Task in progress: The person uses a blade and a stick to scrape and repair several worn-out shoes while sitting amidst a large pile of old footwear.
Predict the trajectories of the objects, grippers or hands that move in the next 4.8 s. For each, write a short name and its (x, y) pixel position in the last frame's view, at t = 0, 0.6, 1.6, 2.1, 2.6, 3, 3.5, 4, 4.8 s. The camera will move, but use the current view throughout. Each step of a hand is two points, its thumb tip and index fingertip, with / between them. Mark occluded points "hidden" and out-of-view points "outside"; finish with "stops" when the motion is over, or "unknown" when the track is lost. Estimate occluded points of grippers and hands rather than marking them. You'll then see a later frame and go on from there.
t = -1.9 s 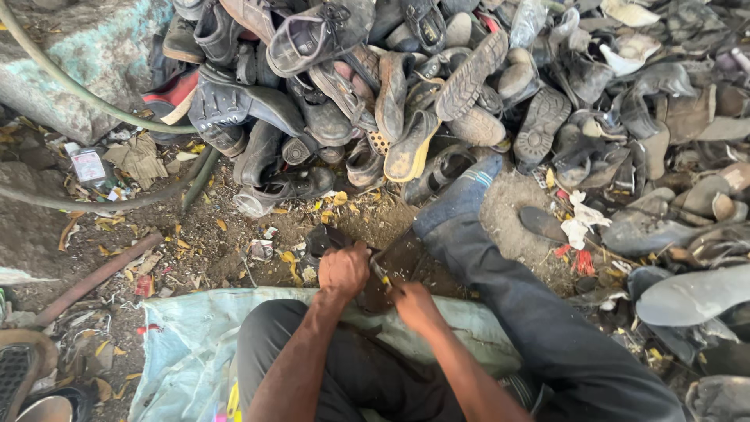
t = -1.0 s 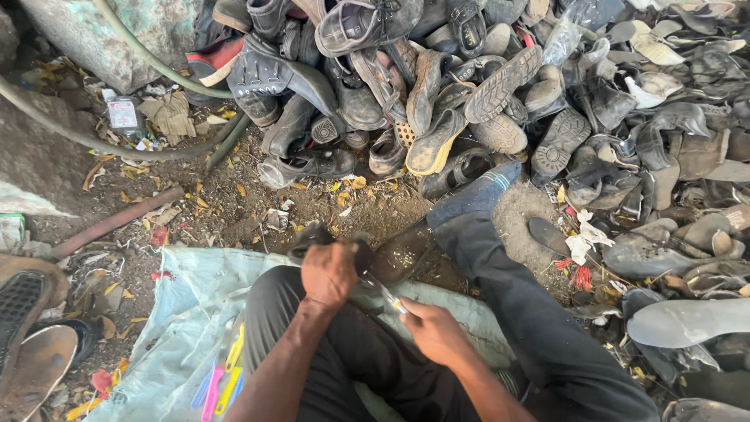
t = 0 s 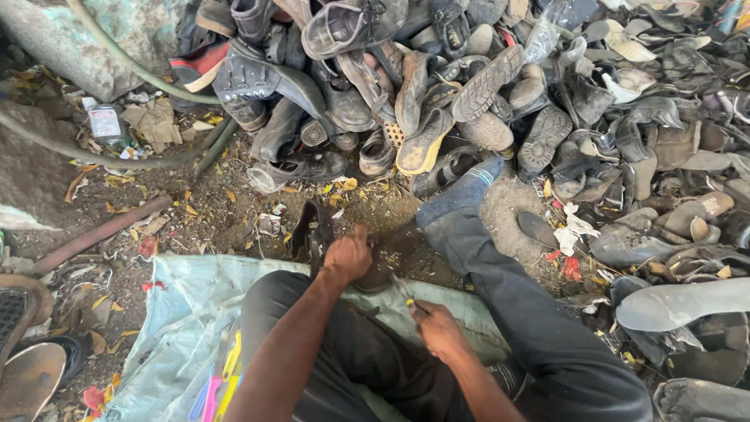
knife with yellow handle: (407, 299) (412, 284) (446, 269) (439, 277) (396, 285) (400, 287) (426, 257) (423, 277) (411, 268)
dark brown shoe sole: (387, 256) (383, 254) (393, 255) (339, 265) hidden hidden hidden hidden hidden
worn dark leather shoe: (301, 169) (301, 169) (301, 169) (301, 169) (301, 169) (309, 165) (390, 228) (387, 234) (397, 234)
left hand: (364, 246)/(360, 225) (348, 252)/(349, 247) (374, 264)/(366, 268) (297, 295)/(304, 278) (300, 232)/(297, 224) (298, 171)/(294, 172) (377, 253)/(377, 250) (377, 249)/(377, 242) (384, 252)/(384, 249)
right hand: (413, 309)/(406, 312) (422, 309)/(418, 297) (438, 292)/(437, 289) (435, 304)/(436, 291) (397, 307)/(404, 289) (403, 309)/(410, 295) (421, 282)/(424, 274) (427, 301)/(432, 279) (416, 299)/(422, 276)

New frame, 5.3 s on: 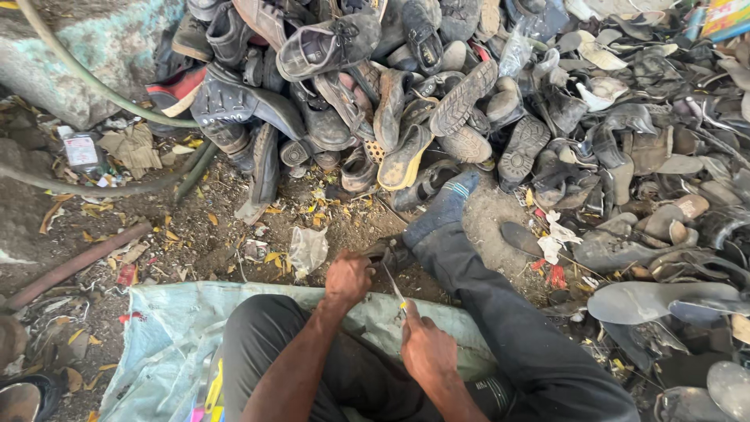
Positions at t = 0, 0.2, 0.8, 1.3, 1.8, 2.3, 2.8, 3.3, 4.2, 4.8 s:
knife with yellow handle: (398, 295) (394, 292) (393, 299) (388, 291) (399, 307) (386, 293) (382, 295) (379, 310) (400, 344) (403, 339)
worn dark leather shoe: (382, 256) (381, 256) (385, 258) (384, 260) (386, 264) (386, 261) (386, 261) (391, 266) (407, 283) (411, 291)
left hand: (369, 271)/(363, 270) (369, 271)/(365, 266) (371, 268)/(367, 267) (369, 270)/(366, 268) (373, 272)/(368, 269) (375, 273)/(370, 271) (380, 276)/(377, 270) (383, 280)/(380, 277) (400, 290)/(404, 287) (409, 294)/(413, 293)
right hand: (403, 324)/(408, 300) (398, 316)/(405, 294) (394, 328)/(402, 303) (392, 307)/(394, 294) (407, 318)/(404, 307) (392, 304)/(387, 294) (387, 306)/(380, 297) (378, 324)/(374, 316) (391, 355)/(387, 353) (389, 354)/(391, 349)

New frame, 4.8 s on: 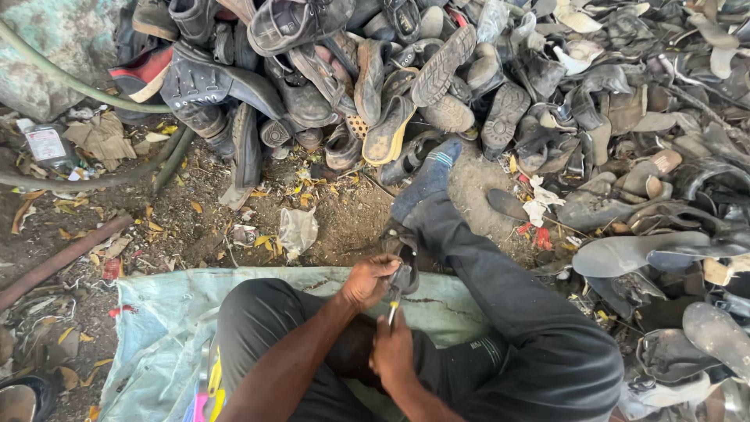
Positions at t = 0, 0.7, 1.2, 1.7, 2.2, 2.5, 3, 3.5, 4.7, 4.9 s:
knife with yellow handle: (394, 306) (396, 304) (417, 300) (404, 274) (411, 268) (406, 256) (402, 259) (392, 266) (403, 278) (404, 266)
worn dark leather shoe: (398, 260) (404, 257) (381, 259) (369, 240) (376, 250) (376, 239) (372, 236) (374, 237) (394, 229) (394, 231)
left hand: (397, 263)/(401, 261) (384, 282)/(399, 263) (394, 287)/(401, 278) (401, 252)/(398, 246) (408, 235)/(404, 231) (391, 246)/(393, 240) (395, 243)/(394, 240) (395, 239)/(392, 236) (392, 234)/(384, 226) (395, 240)/(388, 226)
right hand: (381, 321)/(384, 316) (388, 317)/(387, 307) (417, 309)/(414, 296) (406, 290)/(408, 288) (409, 273)/(413, 267) (408, 275)/(412, 267) (402, 271)/(405, 269) (392, 277)/(394, 274) (401, 286)/(405, 275) (404, 279)/(408, 268)

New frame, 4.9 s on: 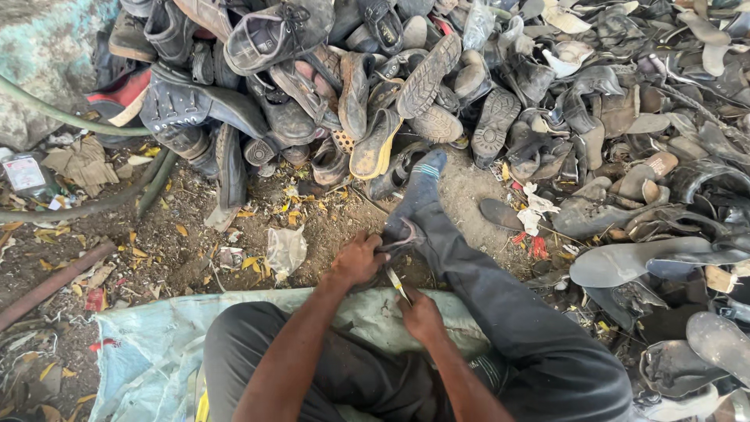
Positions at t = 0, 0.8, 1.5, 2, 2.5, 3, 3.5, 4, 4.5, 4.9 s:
knife with yellow handle: (397, 284) (381, 300) (375, 323) (384, 329) (378, 318) (353, 355) (423, 330) (398, 264) (398, 277) (393, 278)
worn dark leather shoe: (384, 249) (382, 254) (383, 252) (387, 253) (381, 250) (387, 263) (366, 265) (366, 272) (358, 271) (357, 272)
left hand: (386, 258)/(378, 244) (382, 255)/(376, 252) (381, 251)/(379, 250) (381, 246)/(381, 244) (373, 240)/(373, 241) (375, 240)/(380, 241) (364, 253)/(336, 225) (379, 256)/(351, 241) (374, 261)/(363, 262) (368, 264)/(361, 263)
right hand: (398, 297)/(401, 286) (382, 317)/(382, 312) (373, 341)/(377, 334) (379, 345)/(389, 331) (375, 340)/(370, 341) (349, 373)/(354, 355) (432, 359)/(427, 353) (401, 277)/(400, 263) (401, 295)/(402, 275) (398, 300)/(397, 281)

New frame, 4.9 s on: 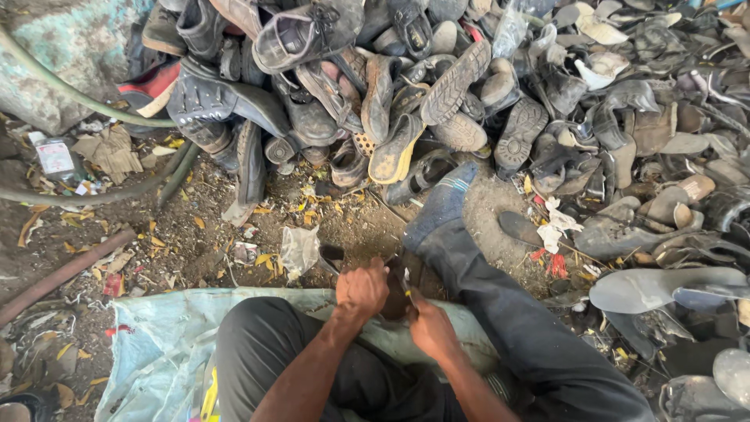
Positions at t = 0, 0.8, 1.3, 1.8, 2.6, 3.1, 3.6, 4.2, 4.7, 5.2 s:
knife with yellow handle: (407, 287) (386, 294) (377, 297) (397, 311) (433, 326) (433, 327) (424, 346) (419, 338) (422, 330) (429, 319)
worn dark leather shoe: (370, 279) (337, 288) (325, 316) (336, 341) (344, 269) (386, 287) (386, 289) (385, 283) (304, 257) hidden
left hand: (383, 272)/(375, 270) (368, 282)/(361, 276) (368, 325)/(364, 313) (360, 333)/(354, 323) (363, 259)/(351, 249) (395, 310)/(385, 269) (389, 321)/(385, 268) (390, 309)/(385, 268) (318, 262)/(311, 262) outside/(744, 298)
right hand: (411, 310)/(411, 290) (397, 311)/(385, 292) (397, 315)/(392, 307) (416, 336)/(407, 310) (435, 341)/(439, 318) (443, 354)/(436, 330) (434, 371)/(428, 350) (430, 367)/(425, 337) (433, 359)/(433, 336) (437, 346)/(439, 324)

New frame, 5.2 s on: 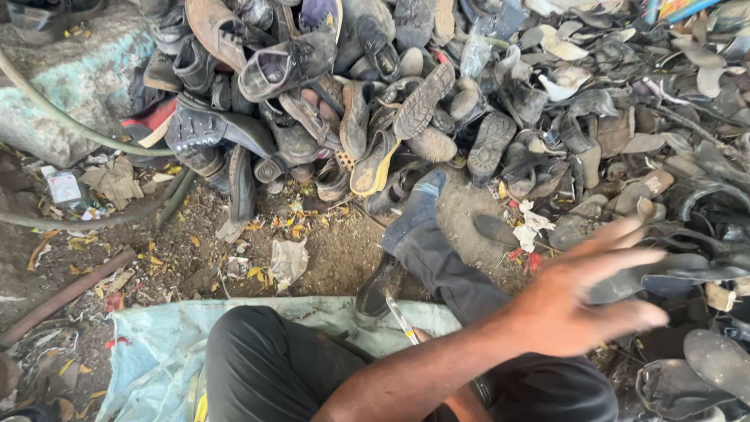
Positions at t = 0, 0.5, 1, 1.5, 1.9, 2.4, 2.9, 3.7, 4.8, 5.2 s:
knife with yellow handle: (404, 325) (407, 304) (401, 306) (389, 320) (388, 320) (381, 312) (387, 312) (388, 311) (377, 308) (377, 308)
dark sole with white label: (380, 287) (376, 284) (126, 311) hidden hidden hidden hidden hidden hidden hidden
blue-grey studded shoe: (219, 131) (219, 131) (219, 131) (219, 131) (205, 119) (289, 212) (336, 231) (218, 211) (323, 232) (339, 234)
left hand: (647, 331)/(636, 270) (365, 291)/(357, 297) (147, 391)/(146, 363) (261, 175)/(251, 181) (248, 136)/(236, 147) (308, 278)/(290, 268) (365, 286)/(323, 257) (257, 257)/(267, 259) (323, 262)/(317, 244) (347, 234)/(348, 220)
right hand: (411, 351)/(414, 330) (412, 331)/(414, 314) (408, 337)/(410, 317) (394, 349)/(400, 325) (393, 351)/(399, 331) (388, 341)/(394, 322) (404, 342)/(407, 327) (401, 338)/(407, 313) (373, 244)/(372, 221) (358, 244)/(360, 211)

